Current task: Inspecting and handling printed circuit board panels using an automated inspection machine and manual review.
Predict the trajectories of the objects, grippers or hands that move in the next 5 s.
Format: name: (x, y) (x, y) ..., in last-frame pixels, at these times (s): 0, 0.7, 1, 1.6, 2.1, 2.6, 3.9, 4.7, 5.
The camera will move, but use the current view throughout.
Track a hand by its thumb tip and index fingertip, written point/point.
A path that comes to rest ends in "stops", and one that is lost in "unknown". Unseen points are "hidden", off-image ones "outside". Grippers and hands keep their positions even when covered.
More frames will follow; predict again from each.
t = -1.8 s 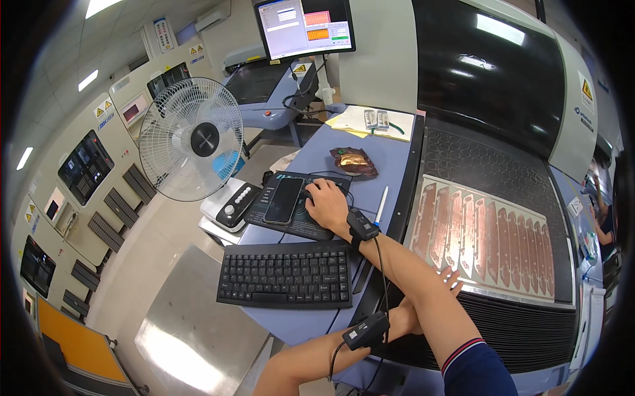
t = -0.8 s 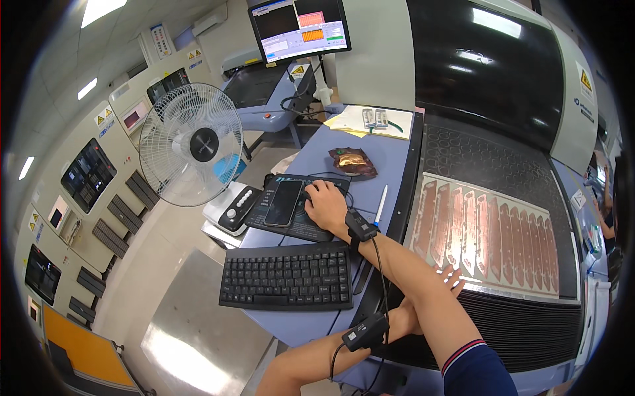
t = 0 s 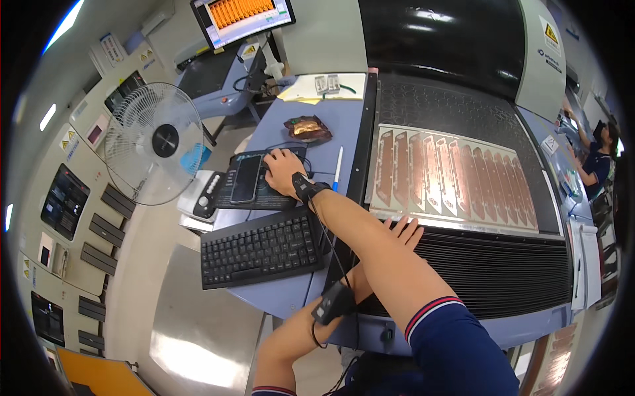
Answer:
left hand: (417, 264)/(416, 229) (208, 284)/(201, 273) (196, 273)/(199, 258) (199, 277)/(201, 261) stops

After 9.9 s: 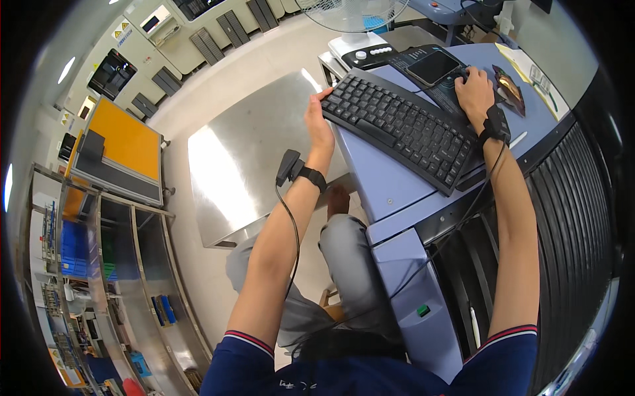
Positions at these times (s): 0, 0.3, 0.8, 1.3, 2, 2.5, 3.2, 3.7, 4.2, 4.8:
left hand: (310, 95)/(332, 91) (312, 89)/(333, 85) (321, 101)/(329, 93) (326, 92)/(335, 85) (310, 84)/(329, 78) unknown

